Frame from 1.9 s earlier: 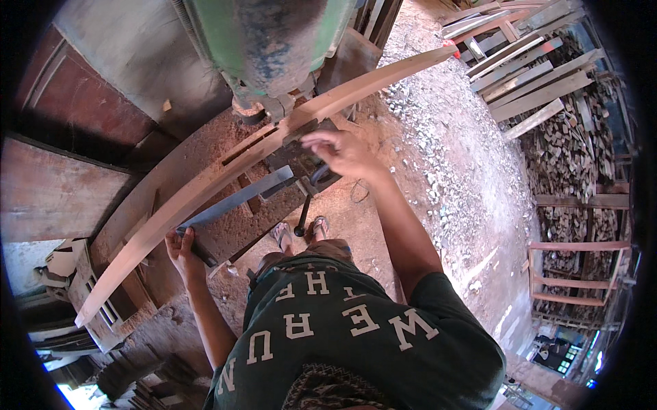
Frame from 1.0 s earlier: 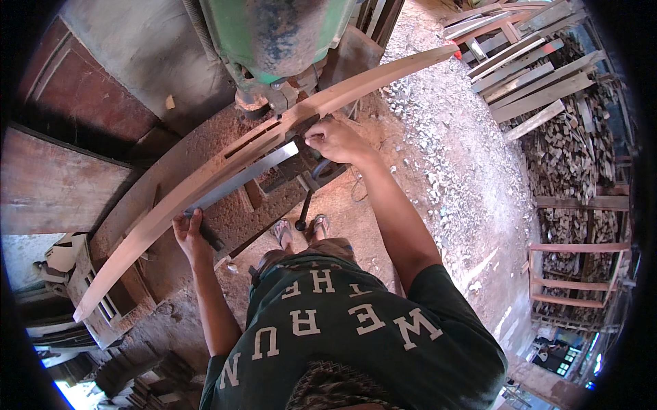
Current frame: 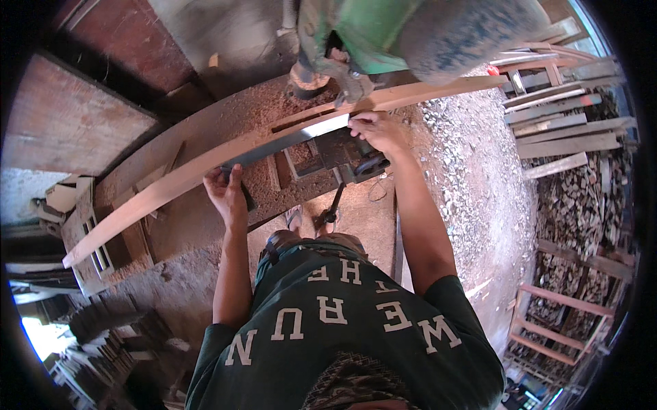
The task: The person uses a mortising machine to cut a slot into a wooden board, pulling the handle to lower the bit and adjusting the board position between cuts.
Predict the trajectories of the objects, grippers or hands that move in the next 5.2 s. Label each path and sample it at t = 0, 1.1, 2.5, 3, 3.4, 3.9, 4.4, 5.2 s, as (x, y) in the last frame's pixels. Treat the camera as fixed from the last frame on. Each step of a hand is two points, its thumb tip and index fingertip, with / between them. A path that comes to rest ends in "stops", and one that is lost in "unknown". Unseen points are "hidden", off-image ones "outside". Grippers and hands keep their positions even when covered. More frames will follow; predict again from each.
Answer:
metal try square: (269, 149) (202, 199) stops
cloth-wrapped machine lever: hidden hidden hidden hidden hidden (562, 170) (494, 161) (415, 148)
left hand: (237, 165)/(220, 167) (209, 219)/(201, 215) (327, 201)/(313, 208) (324, 200)/(310, 207) (325, 206)/(305, 198) (580, 183)/(587, 177) (549, 176)/(539, 164) (478, 193)/(472, 189)
right hand: (351, 122)/(351, 125) (455, 163)/(449, 138) unknown

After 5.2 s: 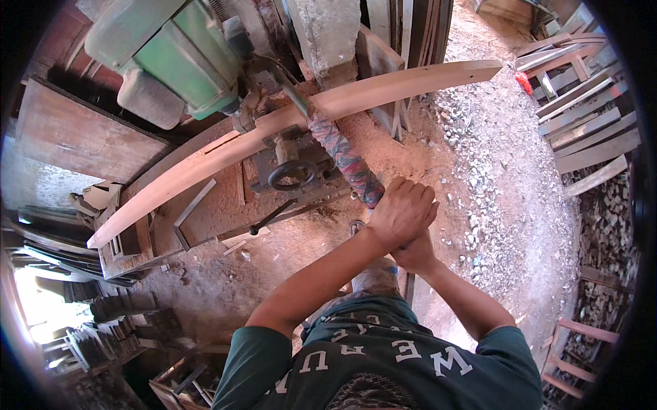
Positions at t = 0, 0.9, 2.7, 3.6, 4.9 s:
cloth-wrapped machine lever: (344, 156) (335, 153) outside (348, 144) (325, 161)
left hand: (437, 206)/(427, 200) (391, 196)/(394, 183) (245, 216)/(236, 219) (482, 207)/(468, 165) (397, 194)/(396, 191)
right hand: (385, 242)/(387, 223) (378, 226)/(386, 202) unknown

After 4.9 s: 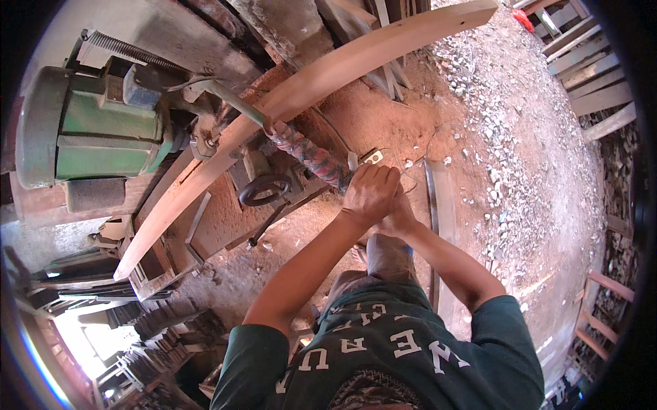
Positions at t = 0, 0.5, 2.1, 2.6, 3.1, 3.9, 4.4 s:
cloth-wrapped machine lever: (308, 154) (312, 149) hidden (107, 244) (258, 166) (340, 125) outside
black lever with ball knob: (268, 223) (268, 223) (280, 207) (280, 206) (282, 207) (286, 208) (290, 206)
left hand: (394, 181)/(392, 178) (356, 202)/(352, 186) (259, 220)/(264, 224) (260, 217)/(266, 219) (262, 218)/(267, 221) (268, 219)/(276, 223) (281, 215)/(294, 217)
right hand: (367, 216)/(369, 195) (384, 225)/(395, 186) unknown

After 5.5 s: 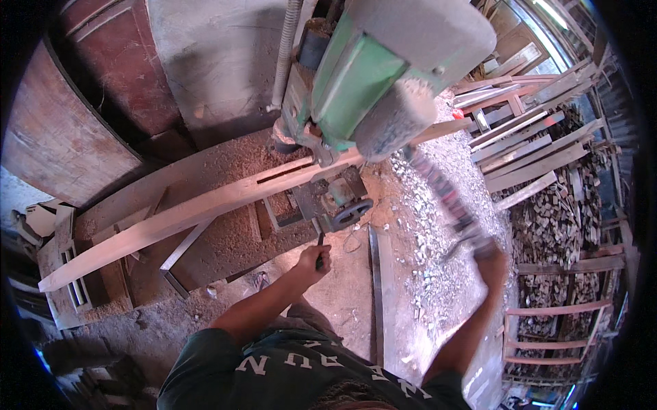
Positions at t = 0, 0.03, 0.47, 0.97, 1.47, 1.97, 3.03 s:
cloth-wrapped machine lever: (443, 191) (458, 180) (406, 204) (510, 84) (394, 204) (492, 165) (446, 27)
black lever with ball knob: (320, 240) (322, 239) (327, 240) (332, 242) (334, 240) (342, 243) (342, 243)
left hand: (327, 248)/(325, 249) (331, 246)/(328, 248) (337, 244)/(335, 246) (343, 245)/(344, 245) (348, 240)/(351, 243) (279, 278)/(280, 276) (226, 296)/(228, 295)
right hand: (469, 255)/(478, 241) (489, 248)/(497, 233) (415, 250)/(425, 243) (596, 109)/(595, 88) (402, 250)/(415, 241) (554, 236)/(567, 219) (456, 38)/(430, 31)

